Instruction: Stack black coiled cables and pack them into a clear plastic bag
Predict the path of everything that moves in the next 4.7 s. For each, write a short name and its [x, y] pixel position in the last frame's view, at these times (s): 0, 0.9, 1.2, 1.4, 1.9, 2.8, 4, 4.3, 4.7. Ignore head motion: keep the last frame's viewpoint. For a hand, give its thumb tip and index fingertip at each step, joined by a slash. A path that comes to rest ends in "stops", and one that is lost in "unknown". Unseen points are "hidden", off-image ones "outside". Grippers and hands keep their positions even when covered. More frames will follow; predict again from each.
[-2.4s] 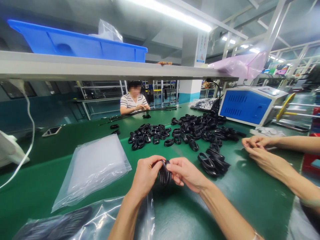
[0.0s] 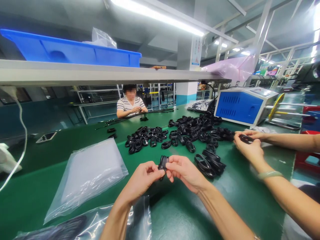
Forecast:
small bunch of black coiled cables: [163, 165] [157, 164] [150, 162] [150, 163] [149, 166] [150, 170] [132, 166] [133, 166] [125, 173]
left hand: [164, 171]/[157, 176] [164, 169]/[159, 155] [158, 164]/[152, 154] [155, 161]/[150, 155] [152, 159]/[151, 153] [155, 169]/[155, 158] [129, 164]/[130, 154] [124, 160]/[133, 154] [123, 166]/[124, 157]
right hand: [166, 164]/[168, 168] [164, 164]/[164, 166] [156, 173]/[157, 173] [155, 172]/[156, 172] [153, 177]/[157, 176] [153, 187]/[160, 186] unknown

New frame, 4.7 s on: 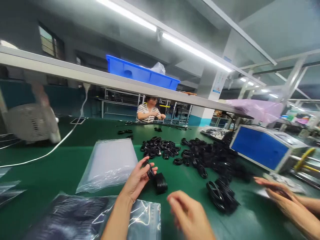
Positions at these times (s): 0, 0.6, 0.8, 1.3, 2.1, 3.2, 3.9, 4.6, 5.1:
small bunch of black coiled cables: [150, 171] [147, 180] [147, 181] [147, 181] [153, 183] hidden hidden hidden hidden
left hand: [151, 165]/[150, 158] [152, 170]/[148, 169] [152, 171]/[148, 170] [150, 171]/[143, 174] [152, 174]/[148, 184] [161, 194]/[157, 172] [165, 189]/[161, 171] stops

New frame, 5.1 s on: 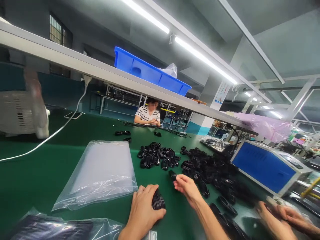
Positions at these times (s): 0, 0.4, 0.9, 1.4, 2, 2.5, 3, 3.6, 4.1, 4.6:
stack of black coiled cables: [158, 200] [160, 198] [162, 197] [163, 197] [162, 198] [162, 197] [163, 197] [163, 196] [163, 198] [164, 195]
black coiled cable: [173, 176] [167, 203] hidden hidden hidden hidden hidden hidden hidden hidden
black coiled cable: hidden hidden hidden hidden [166, 161] [171, 190] [176, 192] [175, 193] [179, 199] [170, 188]
left hand: [162, 210]/[161, 187] [162, 210]/[161, 187] [166, 207]/[163, 188] [166, 203]/[165, 186] [165, 206]/[164, 189] [165, 204]/[164, 187] stops
right hand: [174, 176]/[174, 179] [171, 200]/[170, 204] [171, 199]/[172, 204] [169, 197]/[169, 207] [163, 164]/[166, 161] [176, 192]/[174, 188] [179, 193]/[177, 196] [179, 195]/[179, 195] [183, 194]/[178, 190] [168, 185]/[165, 184]

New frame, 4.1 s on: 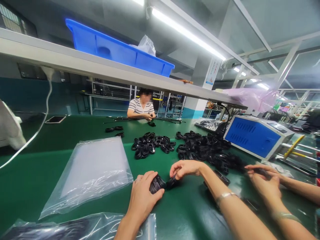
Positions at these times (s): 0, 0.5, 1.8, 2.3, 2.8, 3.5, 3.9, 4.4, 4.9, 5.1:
stack of black coiled cables: [157, 185] [158, 182] [150, 180] [155, 176] [173, 188] [165, 224] outside outside outside outside
black coiled cable: [173, 183] [163, 174] hidden hidden hidden hidden hidden hidden hidden hidden
left hand: [160, 189]/[158, 174] [160, 189]/[158, 174] [138, 171]/[142, 167] [143, 172]/[146, 166] [176, 178]/[174, 175] [169, 211]/[158, 191] [160, 239]/[151, 211] outside/[152, 238] outside outside
right hand: [176, 177]/[172, 174] [162, 171]/[159, 171] [162, 170]/[156, 167] [164, 164]/[162, 163] [183, 175]/[176, 167] [180, 202]/[171, 184] [178, 215]/[165, 202] [176, 225]/[162, 210] [179, 229]/[166, 211] outside/[163, 218]

